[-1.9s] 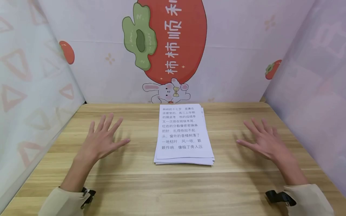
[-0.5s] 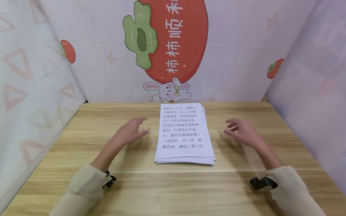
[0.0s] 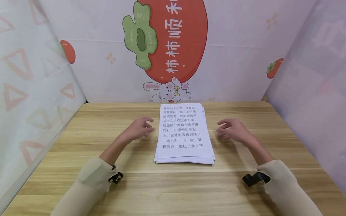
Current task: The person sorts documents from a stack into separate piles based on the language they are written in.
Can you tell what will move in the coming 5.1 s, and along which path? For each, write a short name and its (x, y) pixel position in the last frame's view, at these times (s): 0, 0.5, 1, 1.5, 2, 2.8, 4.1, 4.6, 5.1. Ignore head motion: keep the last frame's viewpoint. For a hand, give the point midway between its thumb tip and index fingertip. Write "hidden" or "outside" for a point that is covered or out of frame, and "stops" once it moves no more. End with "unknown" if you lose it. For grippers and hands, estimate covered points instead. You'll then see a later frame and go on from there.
white sheet with Chinese text: (184, 128) (184, 128) (184, 128) (184, 128) (182, 128) (183, 127) (184, 127) (181, 125) (175, 122)
left hand: (153, 125) (157, 126) (158, 125) (159, 126) (157, 125) (159, 122) (163, 121) (159, 119) (151, 116)
right hand: (218, 128) (214, 127) (212, 128) (211, 127) (209, 127) (207, 128) (204, 123) (204, 120) (200, 119)

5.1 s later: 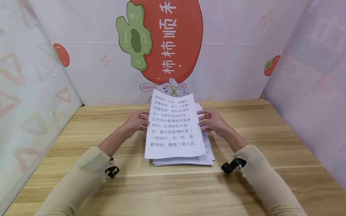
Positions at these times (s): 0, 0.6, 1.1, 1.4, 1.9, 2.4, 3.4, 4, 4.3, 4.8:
white sheet with Chinese text: (174, 124) (165, 121) (157, 121) (153, 121) (144, 122) (138, 125) (126, 130) stops
left hand: (149, 119) (140, 117) (132, 117) (128, 117) (119, 117) (112, 119) (101, 122) (99, 123) (97, 123) (99, 121)
right hand: (198, 119) (191, 118) (184, 118) (180, 118) (170, 121) (164, 121) (153, 122) stops

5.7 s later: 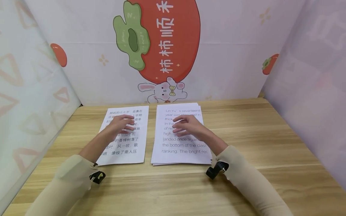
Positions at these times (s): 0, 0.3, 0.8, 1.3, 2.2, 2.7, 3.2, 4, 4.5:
left hand: (132, 121) (139, 121) (145, 123) (148, 124) (151, 125) (151, 124) (152, 125) (151, 123) (154, 123)
right hand: (174, 124) (185, 122) (202, 119) (209, 121) (208, 123) stops

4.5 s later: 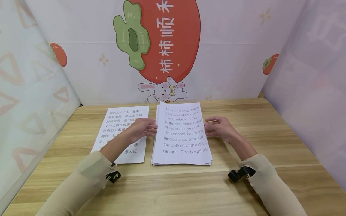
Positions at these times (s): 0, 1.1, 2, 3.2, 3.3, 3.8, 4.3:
white sheet with English text: (182, 131) (182, 131) (189, 130) (208, 129) (209, 129) (216, 129) (223, 128)
left hand: (154, 123) (159, 125) (165, 123) (185, 123) (186, 122) (192, 123) (198, 123)
right hand: (206, 124) (204, 124) (210, 121) (228, 119) (229, 119) (236, 119) (244, 118)

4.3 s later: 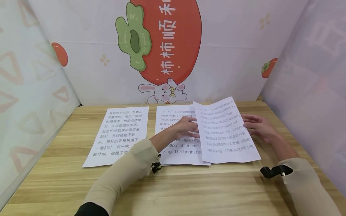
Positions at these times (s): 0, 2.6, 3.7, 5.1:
white sheet with English text: (222, 130) (239, 131) stops
left hand: (198, 125) (216, 127) (206, 122) (174, 123)
right hand: (243, 120) (259, 121) (257, 119) (217, 124)

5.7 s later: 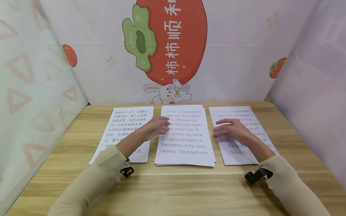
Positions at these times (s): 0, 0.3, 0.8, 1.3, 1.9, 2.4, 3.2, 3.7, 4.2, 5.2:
left hand: (168, 121) (162, 120) (159, 122) (159, 122) (159, 121) (159, 122) (160, 120) (161, 121) (161, 120) (163, 121)
right hand: (218, 126) (217, 126) (216, 126) (215, 126) (215, 126) (214, 125) (212, 125) stops

